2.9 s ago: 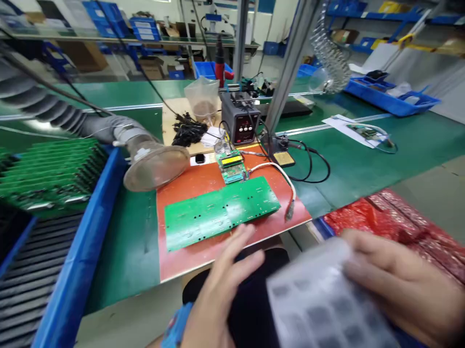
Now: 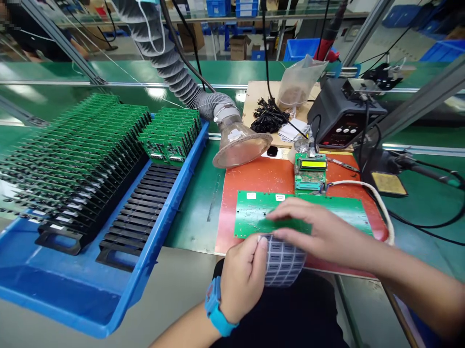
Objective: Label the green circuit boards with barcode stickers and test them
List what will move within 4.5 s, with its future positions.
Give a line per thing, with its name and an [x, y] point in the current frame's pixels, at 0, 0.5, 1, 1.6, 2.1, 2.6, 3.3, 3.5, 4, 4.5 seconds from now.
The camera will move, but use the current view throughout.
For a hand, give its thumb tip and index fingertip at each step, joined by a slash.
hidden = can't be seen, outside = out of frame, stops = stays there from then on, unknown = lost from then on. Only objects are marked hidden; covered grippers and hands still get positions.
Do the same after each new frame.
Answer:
barcode sticker sheet: [283, 262] [336, 301] [341, 289] [342, 282] [283, 306] [243, 278] [251, 261] [255, 264] [254, 262] [266, 270]
green circuit board: [337, 215] [337, 215] [337, 215] [337, 215] [272, 214] [262, 175] stops
green circuit board: [262, 213] [262, 213] [262, 213] [262, 213] [262, 213] [260, 180] hidden hidden hidden hidden
left hand: [263, 241]/[272, 254] [315, 261]/[309, 283] [325, 261]/[315, 280] [324, 260]/[323, 275] [254, 284]/[261, 271] [233, 264]/[221, 234] [241, 239]/[241, 231] [238, 236]/[244, 235] [238, 232]/[243, 238] [258, 242]/[262, 241]
right hand: [278, 226]/[272, 221] [326, 195]/[327, 201] [333, 191]/[331, 170] [349, 216]/[350, 204] [290, 250]/[292, 221] [267, 191]/[268, 174] [253, 240]/[256, 237] [254, 241]/[257, 247] [258, 206]/[265, 212] [253, 189]/[255, 178]

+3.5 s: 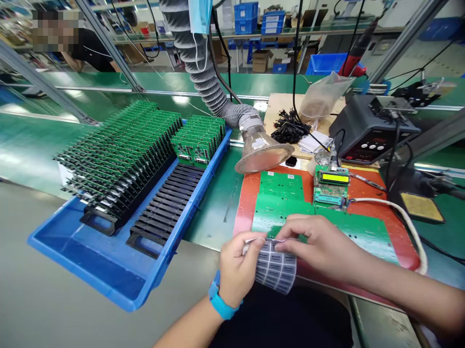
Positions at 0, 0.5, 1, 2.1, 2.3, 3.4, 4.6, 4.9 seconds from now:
barcode sticker sheet: [275, 266] [271, 265] [283, 275] [313, 292] [339, 305] [346, 296] [259, 256] [268, 257]
green circuit board: [356, 236] [356, 236] [356, 236] [356, 236] [356, 236] [357, 237] [281, 183] [282, 182]
green circuit board: [280, 213] [280, 213] [280, 213] [280, 213] [280, 213] [280, 213] [279, 190] hidden
left hand: [259, 237]/[264, 238] [258, 234]/[261, 240] [276, 247]/[280, 247] [291, 252]/[293, 272] [328, 273]/[320, 290] [321, 271]/[323, 287] [251, 240]/[247, 232] [254, 235]/[254, 231]
right hand: [275, 244]/[277, 250] [281, 211]/[286, 218] [273, 195]/[275, 185] [323, 216]/[324, 221] [342, 210]/[348, 216] [373, 274]/[385, 255] [282, 192]/[281, 183] [268, 241]/[270, 239]

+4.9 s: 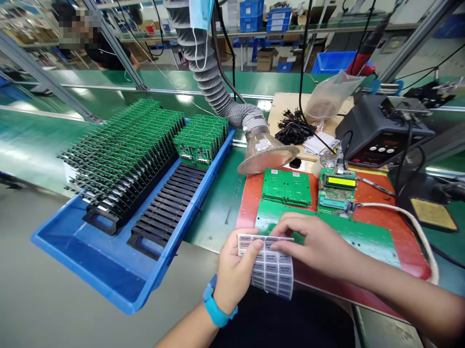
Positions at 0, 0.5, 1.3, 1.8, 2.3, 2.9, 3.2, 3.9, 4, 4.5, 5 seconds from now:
barcode sticker sheet: [270, 264] [273, 273] [283, 282] [287, 270] [305, 297] [343, 312] [343, 313] [329, 338] [326, 336] [275, 269] [280, 273]
green circuit board: [360, 240] [360, 240] [360, 240] [360, 240] [360, 240] [360, 240] [360, 240] [298, 227] [288, 226] [288, 182] [289, 183]
green circuit board: [282, 215] [282, 215] [282, 215] [282, 215] [282, 215] [282, 215] [282, 215] [282, 215] [288, 227] [288, 189] hidden
left hand: [257, 240]/[257, 235] [258, 242]/[250, 256] [276, 254]/[278, 256] [270, 248]/[280, 247] [281, 254]/[282, 278] [334, 280]/[327, 294] [332, 276]/[329, 290] [294, 294]/[316, 294] [294, 299]/[312, 289] [267, 244]/[261, 231] [262, 240]/[268, 242]
right hand: [271, 247]/[273, 245] [276, 253]/[271, 239] [280, 201]/[280, 188] [307, 213]/[302, 207] [314, 235]/[314, 241] [359, 212]/[358, 195] [377, 225]/[365, 211] [308, 262]/[312, 234] [292, 260]/[294, 234] [291, 203]/[290, 181] [284, 245]/[282, 253]

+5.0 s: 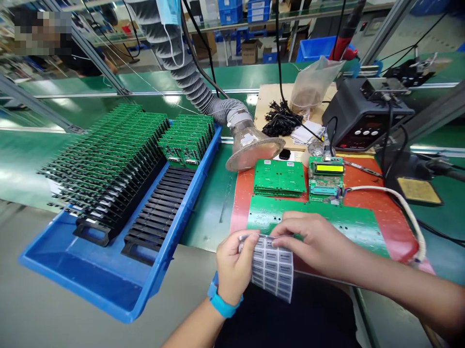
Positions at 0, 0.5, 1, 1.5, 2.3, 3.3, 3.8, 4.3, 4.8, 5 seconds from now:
barcode sticker sheet: [271, 266] [268, 267] [278, 276] [282, 268] [330, 307] [296, 308] [259, 266] [263, 260] [266, 268] [266, 268]
green circuit board: [349, 227] [349, 227] [349, 227] [349, 227] [349, 227] [337, 224] [277, 188] [278, 171] stops
green circuit board: [276, 213] [276, 213] [276, 213] [276, 213] [276, 213] [276, 213] [276, 196] hidden hidden hidden
left hand: [252, 235]/[259, 236] [251, 233]/[255, 237] [270, 248]/[275, 246] [263, 243]/[275, 248] [327, 268]/[319, 288] [272, 278]/[284, 281] [240, 261]/[234, 240] [252, 239]/[248, 230] [251, 236]/[253, 242] [250, 234]/[253, 239]
right hand: [273, 238]/[272, 246] [271, 217]/[273, 222] [273, 193]/[270, 177] [294, 207]/[286, 200] [325, 204]/[330, 209] [346, 253]/[354, 233] [290, 220]/[290, 195] [269, 215]/[264, 202] [268, 244]/[259, 230] [269, 232]/[270, 236]

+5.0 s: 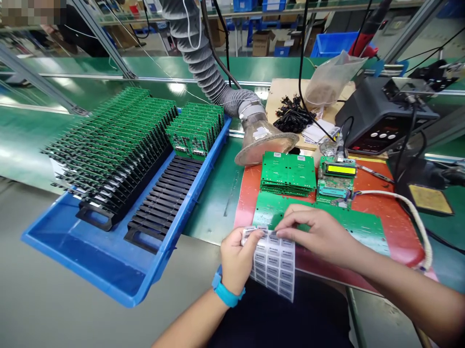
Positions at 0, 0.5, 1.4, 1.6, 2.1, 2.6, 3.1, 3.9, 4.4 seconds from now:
barcode sticker sheet: [273, 264] [278, 275] [298, 270] [301, 283] [330, 298] [331, 294] [310, 308] [275, 258] [279, 266]
green circuit board: [355, 230] [355, 230] [355, 230] [355, 230] [355, 230] [355, 230] [314, 219] [293, 165] [293, 165]
left hand: [258, 229]/[259, 234] [277, 245]/[280, 243] [281, 241]/[291, 248] [279, 242]/[278, 267] [327, 265]/[321, 278] [326, 261]/[324, 273] [279, 266]/[287, 258] [265, 231]/[262, 227] [264, 233]/[266, 238]
right hand: [279, 229]/[280, 233] [273, 199]/[273, 201] [292, 237]/[288, 234] [313, 228]/[312, 235] [333, 206]/[334, 202] [362, 213]/[360, 206] [323, 246]/[329, 227] [287, 203]/[283, 187] [282, 242]/[271, 220]

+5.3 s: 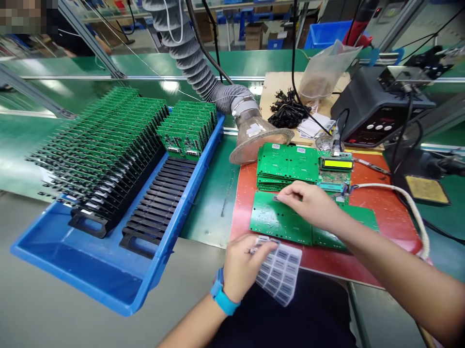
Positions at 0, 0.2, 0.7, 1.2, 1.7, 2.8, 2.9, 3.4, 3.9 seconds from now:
barcode sticker sheet: [279, 272] [280, 273] [280, 257] [295, 268] [332, 298] [318, 313] [312, 311] [254, 252] [271, 252]
green circuit board: [345, 228] [345, 228] [345, 228] [345, 228] [345, 228] [322, 222] [290, 217] [289, 159] [290, 159]
green circuit board: [281, 217] [281, 217] [281, 217] [281, 217] [281, 217] [281, 217] [281, 217] [289, 166] [289, 166]
left hand: [272, 241]/[271, 248] [278, 247]/[281, 247] [267, 238]/[276, 238] [277, 240]/[279, 258] [326, 265]/[316, 281] [296, 277]/[311, 285] [289, 278]/[299, 268] [241, 235]/[226, 212] [258, 225]/[259, 217]
right hand: [279, 196]/[280, 203] [271, 194]/[271, 201] [300, 198]/[293, 192] [284, 240]/[283, 238] [332, 203]/[336, 211] [330, 251]/[339, 233] [299, 245]/[305, 226] [296, 183]/[295, 159] [274, 233]/[278, 238]

